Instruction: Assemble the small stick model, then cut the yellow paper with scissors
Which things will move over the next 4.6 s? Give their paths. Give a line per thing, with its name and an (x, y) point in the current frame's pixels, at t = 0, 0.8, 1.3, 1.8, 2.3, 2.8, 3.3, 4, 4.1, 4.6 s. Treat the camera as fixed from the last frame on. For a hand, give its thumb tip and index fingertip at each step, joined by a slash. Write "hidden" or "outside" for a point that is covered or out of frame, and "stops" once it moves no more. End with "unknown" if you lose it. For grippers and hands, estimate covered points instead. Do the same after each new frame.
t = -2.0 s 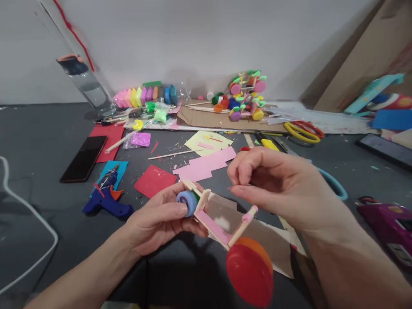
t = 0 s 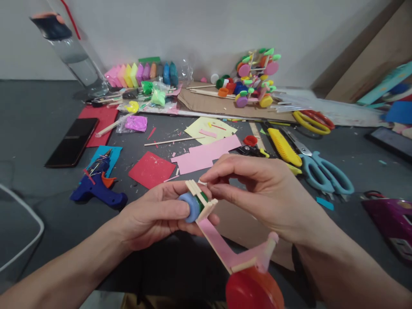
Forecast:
stick scooter model with bottle-cap wheels: (220, 243) (215, 230) (203, 235) (202, 230) (207, 235) (207, 237) stops
small pink paper strip: (203, 183) (228, 192) (220, 194) (218, 196) (207, 208) (205, 208) (205, 208) (204, 209) (203, 209) (209, 204)
left hand: (191, 208)/(210, 194) (190, 198)/(208, 187) (196, 187)/(209, 190) (195, 185)/(208, 192) (195, 190)/(206, 200) (196, 193)/(209, 205) (196, 190)/(204, 204) (198, 191)/(208, 202) (198, 191)/(207, 202) (198, 189)/(211, 200)
right hand: (209, 184)/(200, 185) (227, 179)/(232, 191) (220, 200)/(241, 213) (227, 197)/(234, 206) (204, 207)/(232, 217) (207, 207)/(229, 218) (210, 206)/(224, 217) (209, 205)/(228, 218) (209, 203)/(225, 214) (207, 205)/(213, 196)

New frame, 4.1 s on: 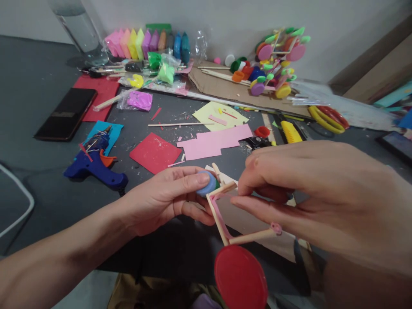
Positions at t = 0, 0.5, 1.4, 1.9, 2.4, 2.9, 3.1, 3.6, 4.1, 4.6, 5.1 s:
stick scooter model with bottle-cap wheels: (222, 227) (222, 228) (222, 231) (219, 229) (221, 232) (224, 230) (223, 230) (213, 144) (234, 173) (237, 193) (233, 187)
small pink paper strip: (222, 196) (225, 192) (227, 193) (224, 193) (227, 194) (228, 190) (226, 191) hidden hidden hidden hidden
left hand: (213, 176)/(222, 190) (213, 175)/(228, 187) (214, 175)/(235, 186) (216, 177)/(236, 186) (216, 178)/(233, 186) (215, 177)/(231, 186) (216, 174)/(228, 183) (194, 145)/(182, 131) (222, 216)/(223, 170) unknown
right hand: (232, 190)/(249, 203) (228, 192)/(233, 183) (217, 194)/(228, 193) (219, 193)/(227, 200) (218, 192)/(227, 201) (223, 187)/(223, 196) (222, 188)/(220, 189) (232, 165)/(228, 150) (259, 173)/(248, 166) (279, 178)/(264, 182) (267, 171)/(249, 176)

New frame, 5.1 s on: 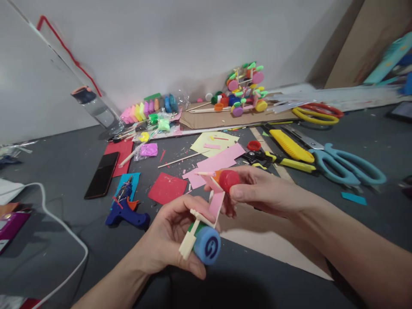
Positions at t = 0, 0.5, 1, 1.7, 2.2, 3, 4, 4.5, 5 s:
stick scooter model with bottle-cap wheels: (212, 212) (201, 196) (203, 196) (203, 192) (202, 191) (201, 192) (212, 198) (210, 195) (207, 193)
left hand: (204, 294)/(207, 219) (216, 230)/(207, 202) (215, 230)/(212, 205) (213, 223)/(210, 203) (211, 221)/(207, 198) (212, 221)/(205, 198) (214, 225)/(221, 208) (212, 223)/(216, 205) (211, 221)/(212, 199)
right hand: (227, 196)/(228, 199) (206, 203)/(198, 202) (207, 204)/(204, 210) (206, 201)/(198, 198) (215, 191)/(204, 194) (216, 186)/(208, 193) (203, 186)/(213, 196) (203, 188)/(210, 193) (208, 182)/(214, 194)

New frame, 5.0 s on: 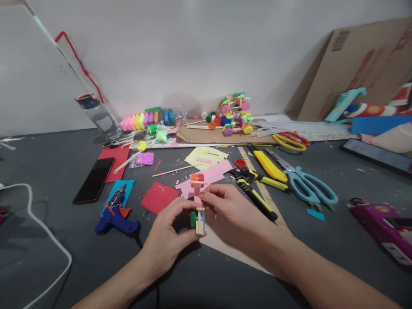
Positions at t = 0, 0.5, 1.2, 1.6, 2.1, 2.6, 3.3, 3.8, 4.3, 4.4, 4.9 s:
stick scooter model with bottle-cap wheels: (198, 203) (195, 202) (194, 204) (189, 211) (196, 201) (194, 204) (194, 202) (196, 201) (201, 203) stops
left hand: (199, 230)/(201, 209) (197, 227)/(201, 206) (188, 209)/(193, 203) (186, 204)/(185, 213) (178, 197)/(183, 198) (208, 250)/(204, 200) (201, 228)/(199, 202) (201, 227)/(201, 203) (181, 206)/(188, 200) (179, 203)/(184, 198) (185, 206)/(183, 186)
right hand: (198, 194)/(203, 204) (196, 206)/(198, 215) (196, 202)/(201, 215) (192, 209)/(197, 220) (201, 196)/(204, 205) (198, 198)/(201, 208) (196, 200)/(197, 204) (197, 201)/(202, 213) (209, 206)/(206, 213) (211, 204)/(207, 208) (213, 219)/(219, 216)

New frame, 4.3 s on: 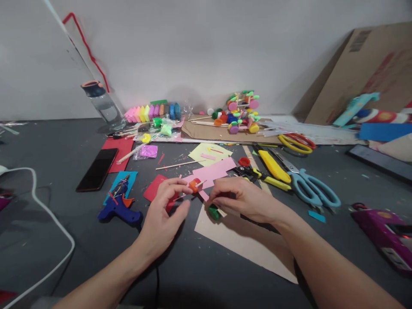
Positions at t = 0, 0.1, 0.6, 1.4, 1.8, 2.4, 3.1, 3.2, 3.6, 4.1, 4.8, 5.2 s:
stick scooter model with bottle-cap wheels: (205, 197) (205, 198) (205, 199) (204, 197) (204, 193) (206, 192) (206, 189) (206, 189) (206, 193) (205, 194) (202, 194) (202, 194)
left hand: (185, 199)/(193, 194) (183, 196)/(189, 192) (188, 200)/(187, 180) (193, 210)/(192, 185) (192, 207)/(190, 181) (183, 191)/(181, 177) (185, 192)/(187, 178) (191, 197)/(189, 178) (190, 198)/(191, 189) (177, 181)/(182, 185) (189, 200)/(190, 191) (191, 201)/(192, 190)
right hand: (213, 201)/(209, 208) (215, 199)/(211, 203) (215, 214)/(222, 211) (220, 200)/(219, 199) (218, 194)/(215, 191) (258, 152)/(252, 158) (223, 191)/(221, 186) (222, 190)/(221, 186) (222, 195)/(223, 193) (224, 179)/(227, 178) (220, 195)/(219, 193) (215, 190)/(212, 181)

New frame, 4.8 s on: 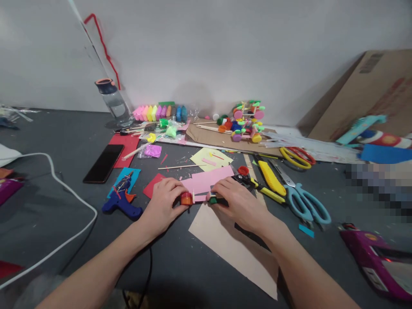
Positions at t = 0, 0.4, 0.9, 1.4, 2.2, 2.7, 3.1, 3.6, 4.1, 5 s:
left hand: (186, 202)/(188, 194) (189, 204)/(190, 193) (187, 203)/(188, 196) (187, 203)/(189, 196) (188, 201)/(188, 192) (189, 205)/(192, 198) (192, 207)/(194, 200) (191, 208)/(195, 201) (189, 204)/(190, 196) (188, 205)/(190, 194)
right hand: (216, 201)/(215, 199) (212, 196)/(210, 187) (207, 218)/(197, 207) (203, 216)/(195, 207) (215, 193)/(217, 185) (210, 197)/(208, 195) (212, 197)/(207, 195) (211, 195)/(206, 194) (213, 192)/(209, 185) (208, 200)/(205, 195)

